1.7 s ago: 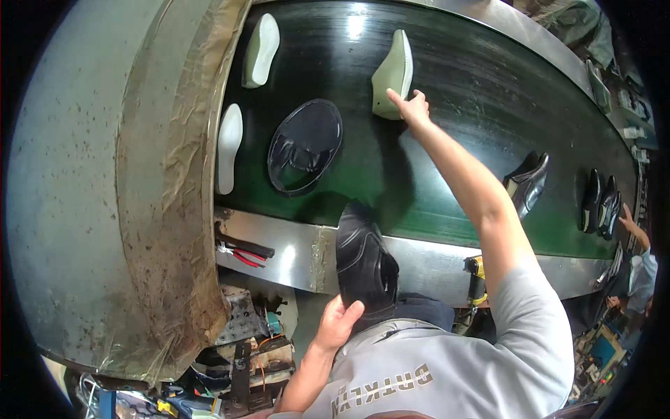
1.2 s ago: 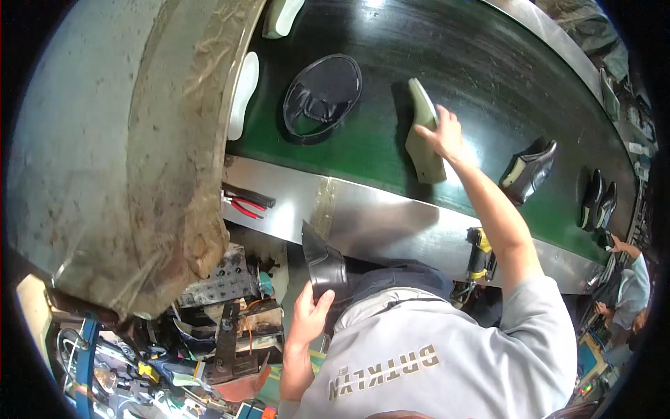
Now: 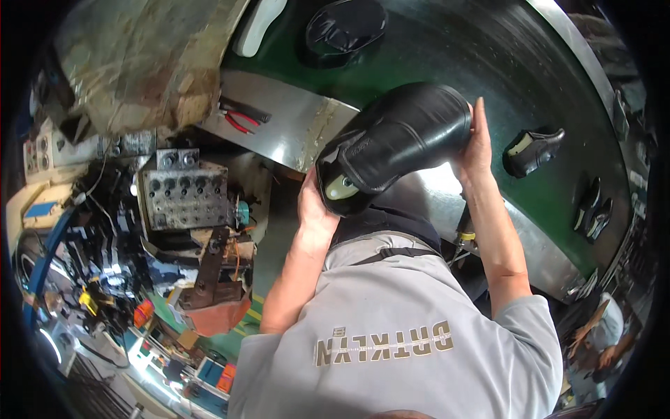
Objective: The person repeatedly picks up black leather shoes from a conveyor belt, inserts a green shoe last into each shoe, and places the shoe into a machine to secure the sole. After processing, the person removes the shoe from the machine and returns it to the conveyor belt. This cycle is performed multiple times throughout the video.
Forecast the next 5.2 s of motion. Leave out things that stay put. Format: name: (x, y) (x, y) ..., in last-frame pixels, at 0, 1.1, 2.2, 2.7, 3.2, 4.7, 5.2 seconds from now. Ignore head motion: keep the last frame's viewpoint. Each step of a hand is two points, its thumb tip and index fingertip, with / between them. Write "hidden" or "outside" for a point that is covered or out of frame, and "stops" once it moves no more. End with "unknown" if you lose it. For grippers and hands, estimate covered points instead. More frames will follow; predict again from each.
black leather shoe upper: (398, 136) (311, 195) (139, 274) (128, 260) (130, 254) stops
green shoe last: (341, 186) (301, 286) (145, 335) (133, 314) (138, 309) stops
left hand: (317, 163)/(332, 150) (262, 211)/(281, 216) (141, 308)/(139, 299) (131, 293)/(131, 284) (134, 287)/(134, 276) (169, 300)/(172, 288) (199, 293)/(204, 285)
right hand: (474, 101)/(449, 95) (277, 131)/(275, 137) (123, 280)/(128, 284) (117, 264)/(121, 268) (119, 261)/(123, 267) (179, 182)/(186, 171) (172, 212)/(175, 207)

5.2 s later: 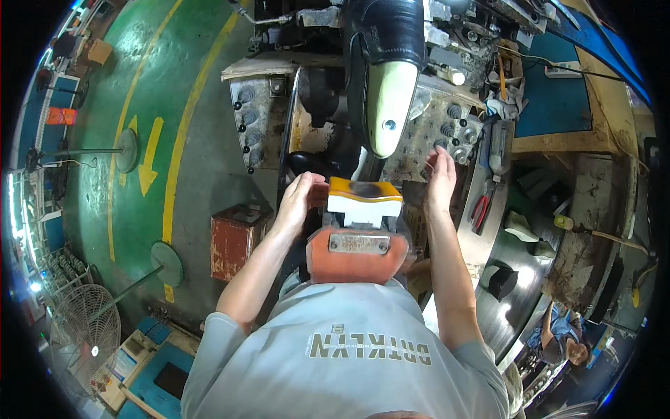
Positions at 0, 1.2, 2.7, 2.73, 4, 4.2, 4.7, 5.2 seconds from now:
black leather shoe upper: (501, 281) (501, 281) (501, 281) (501, 281) (436, 286) (426, 295) (423, 277) (448, 286)
green shoe last: (520, 227) (520, 227) (520, 227) (520, 227) (510, 237) (507, 237) (474, 292) (493, 330)
black leather shoe on last: (312, 166) (286, 193) (468, 346) (466, 348) (458, 360) stops
left hand: (307, 172)/(322, 179) (287, 232)/(286, 192) (469, 320)/(463, 319) (469, 320)/(463, 318) (487, 313)/(486, 308) (485, 319)/(482, 312) (473, 317)/(472, 313) (486, 304)/(483, 312)
right hand: (443, 153)/(437, 147) (425, 223)/(416, 215) (475, 353)/(473, 344) (472, 353)/(470, 345) (515, 243)/(503, 249) (512, 235)/(500, 239) (484, 292)/(495, 290) (503, 336)/(510, 337)

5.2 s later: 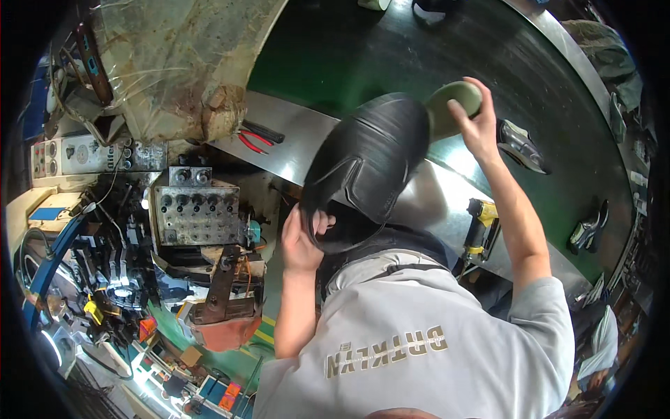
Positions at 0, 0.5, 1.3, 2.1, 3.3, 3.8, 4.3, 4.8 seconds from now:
black leather shoe upper: (364, 168) (406, 162) (394, 147) (276, 234) (136, 283) stops
green shoe last: (450, 108) (352, 212) (363, 203) (275, 328) (154, 325) (152, 321) stops
left hand: (295, 209)/(309, 213) (325, 191)/(344, 184) (321, 203)/(329, 195) (229, 272)/(248, 276) (140, 309)/(140, 302) (139, 306)/(139, 297) (142, 302)/(140, 295) (149, 301)/(150, 288)
right hand: (453, 103)/(467, 80) (458, 137)/(443, 129) (423, 99)/(413, 98) (206, 195)/(215, 203) (127, 277)/(130, 279) (127, 274)/(132, 278) (132, 269)/(135, 273) (132, 272)/(137, 273)

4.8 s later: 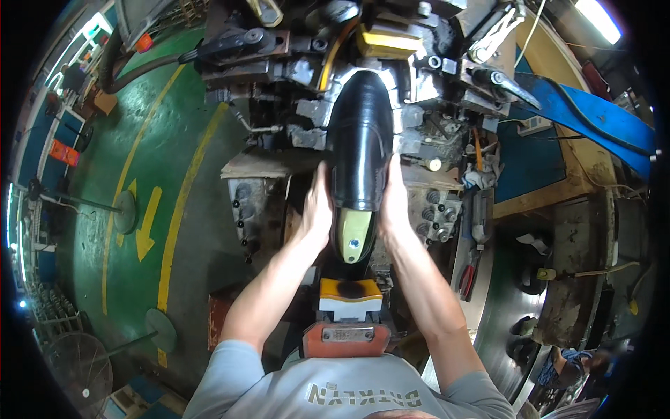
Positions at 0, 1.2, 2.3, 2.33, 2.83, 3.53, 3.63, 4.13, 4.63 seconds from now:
black leather shoe upper: hidden hidden hidden hidden (286, 248) (319, 348) (370, 338) (459, 365) (463, 404)
green shoe last: hidden hidden hidden hidden hidden (333, 344) (382, 326) (474, 350) (463, 395)
black leather shoe upper: (361, 141) (358, 160) stops
left hand: (321, 165)/(339, 165) (292, 220)/(311, 224) (308, 274)/(312, 273) (309, 282)/(312, 281) (298, 299)/(300, 281) (332, 385)/(344, 332) (386, 401)/(408, 343) (453, 352)/(454, 340) (353, 228)/(332, 184)
right hand: (397, 155)/(375, 150) (433, 236)/(429, 233) (425, 239)/(407, 244) (426, 244)/(409, 249) (424, 276)/(410, 280) (432, 389)/(427, 338) (409, 405)/(428, 348) (486, 370)/(476, 362) (464, 384)/(457, 379)

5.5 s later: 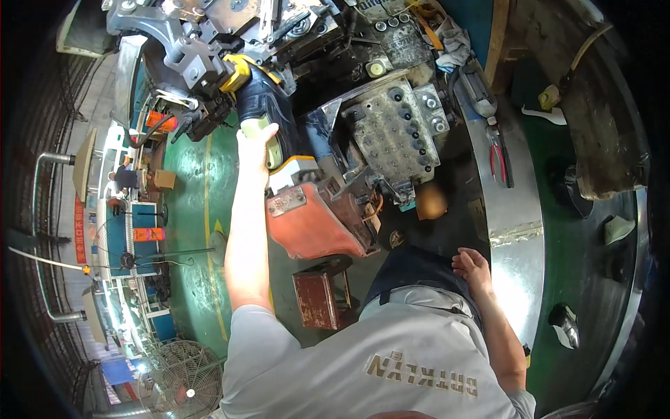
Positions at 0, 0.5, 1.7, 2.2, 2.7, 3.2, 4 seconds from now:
black leather shoe upper: (267, 110) (259, 141) (577, 296) (576, 313) (568, 354) (563, 350) (561, 358)
green shoe last: (266, 145) (251, 186) (571, 280) (568, 301) (562, 346) (552, 347) (556, 355)
black leather shoe upper: (618, 262) (618, 262) (618, 262) (618, 262) (618, 262) (618, 262) (606, 279)
left hand: (277, 127)/(254, 121) (239, 165)/(272, 141) (514, 301)/(516, 291) (514, 302)/(516, 293) (515, 297)/(516, 289) (519, 299)/(520, 291) (550, 289)/(551, 279)
right hand: (464, 252)/(459, 250) (463, 256)/(459, 254) (573, 294)/(572, 288) (570, 311)/(570, 321) (564, 354)/(564, 357) (556, 356)/(560, 365) (599, 279)/(599, 280)

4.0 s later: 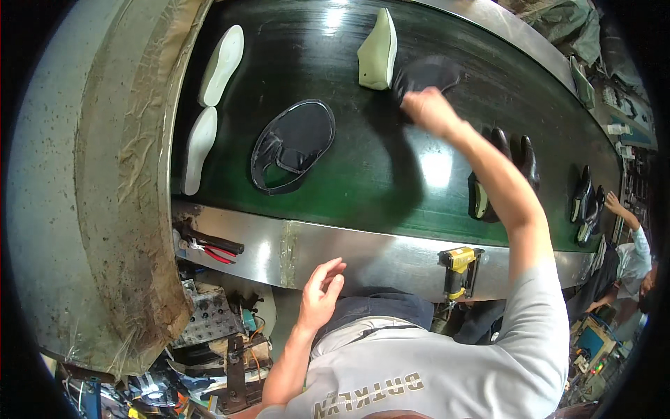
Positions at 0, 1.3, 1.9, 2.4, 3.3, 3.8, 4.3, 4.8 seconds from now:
black leather shoe upper: (426, 80) (289, 314) (361, 261) (366, 243) (363, 228) (362, 231) (339, 283) (267, 333)
green shoe last: (378, 51) (402, 184) (413, 213) (323, 317) (332, 283) (340, 282) (346, 366) (294, 404)
left hand: (342, 278)/(339, 260) (301, 341)/(298, 328) (295, 310)/(307, 310) (298, 300)/(306, 291) (286, 317)/(284, 296) (332, 327)/(301, 314) (301, 336)/(302, 327) (235, 375)/(250, 378)
right hand: (409, 113)/(411, 112) (391, 147)/(406, 131) (426, 202)/(419, 187) (421, 216)/(397, 207) (383, 192)/(374, 196) (380, 194)/(372, 199) (297, 261)/(296, 262) (192, 337)/(205, 335)

